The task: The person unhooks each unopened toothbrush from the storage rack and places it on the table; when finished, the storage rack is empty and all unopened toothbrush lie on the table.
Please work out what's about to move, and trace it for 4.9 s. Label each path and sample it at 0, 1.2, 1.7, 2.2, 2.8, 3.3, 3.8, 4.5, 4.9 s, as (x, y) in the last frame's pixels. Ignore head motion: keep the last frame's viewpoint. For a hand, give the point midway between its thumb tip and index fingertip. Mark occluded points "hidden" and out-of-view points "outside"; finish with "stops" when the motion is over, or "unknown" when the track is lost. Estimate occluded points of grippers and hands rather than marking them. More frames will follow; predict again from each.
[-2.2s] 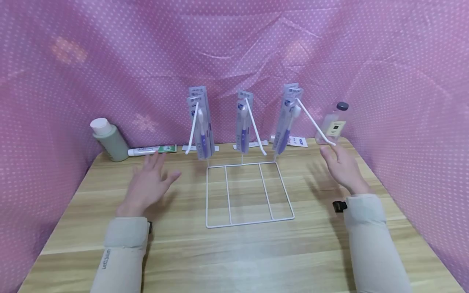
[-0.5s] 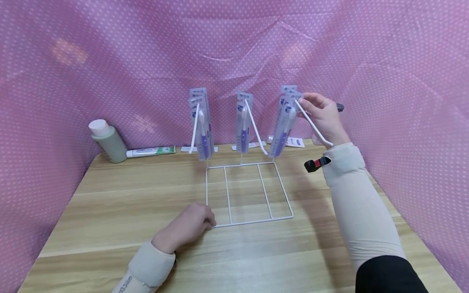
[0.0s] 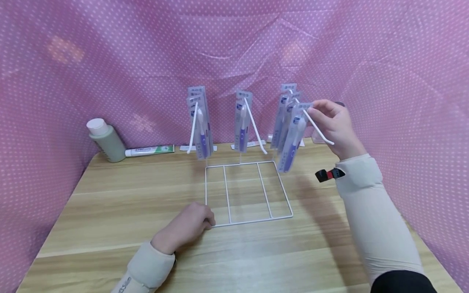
packaged purple toothbrush: (294, 138) (335, 175) (327, 181) (314, 190) stops
right hand: (305, 110) (348, 135) (323, 144) (302, 161) (300, 165) (301, 166) (302, 158) (304, 87) (297, 92)

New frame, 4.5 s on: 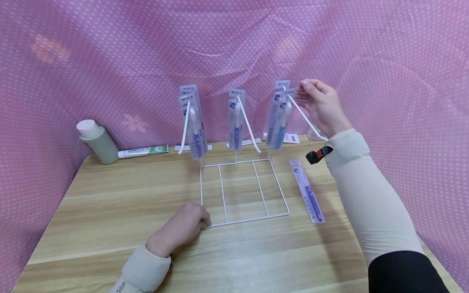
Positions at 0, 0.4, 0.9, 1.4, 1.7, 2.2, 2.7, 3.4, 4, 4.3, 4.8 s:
packaged blue toothbrush: (283, 120) (279, 120) (282, 129) (297, 146) (307, 160) (323, 174) (337, 170) (325, 177) (319, 186) stops
right hand: (297, 84) (290, 89) (290, 95) (303, 113) (313, 125) (332, 133) (337, 129) (318, 142) (306, 154) (304, 157) (305, 159)

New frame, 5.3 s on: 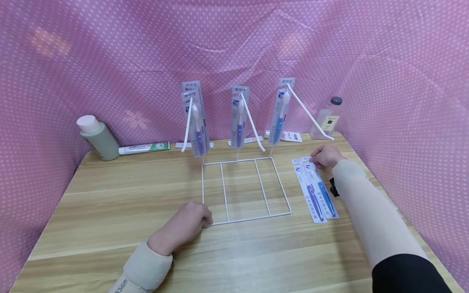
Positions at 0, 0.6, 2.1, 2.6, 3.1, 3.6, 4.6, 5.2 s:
packaged blue toothbrush: (281, 112) (281, 112) (281, 117) (287, 125) (301, 145) (319, 170) (348, 170) (353, 177)
right hand: (308, 160) (306, 123) (290, 81) (295, 90) (307, 106) (320, 125) (351, 120) (345, 134)

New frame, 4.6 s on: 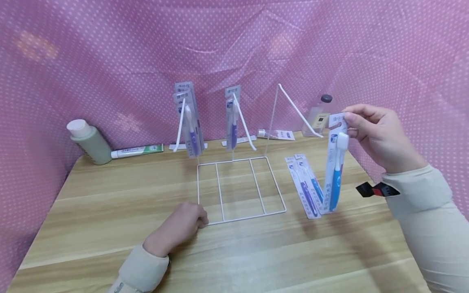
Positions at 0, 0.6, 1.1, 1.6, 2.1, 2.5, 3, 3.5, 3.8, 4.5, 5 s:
packaged blue toothbrush: (336, 164) (342, 172) (333, 176) (327, 181) (326, 183) stops
right hand: (339, 117) (334, 131) (318, 142) (311, 152) (310, 153) (310, 154) (310, 154) (280, 127) (258, 114) (240, 89) (236, 91)

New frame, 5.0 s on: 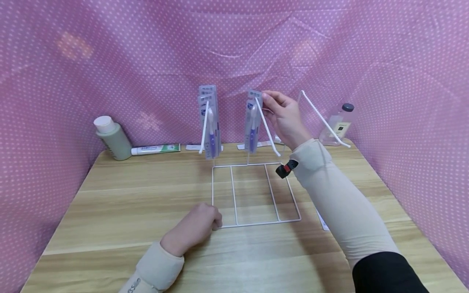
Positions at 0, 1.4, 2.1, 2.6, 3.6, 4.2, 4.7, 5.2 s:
packaged purple toothbrush: (253, 123) (269, 168) (279, 189) (283, 189) hidden (373, 186) (361, 188) (356, 190)
right hand: (259, 95) (269, 131) (280, 151) (285, 150) unknown

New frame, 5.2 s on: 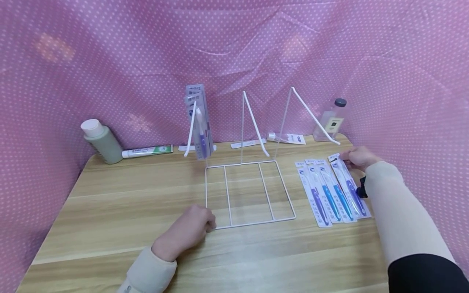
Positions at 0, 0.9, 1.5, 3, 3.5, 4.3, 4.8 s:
left hand: (204, 227) (203, 228) (203, 228) (200, 229) (206, 210) (184, 96) (187, 101)
right hand: (334, 159) (333, 152) (263, 146) (279, 215) stops

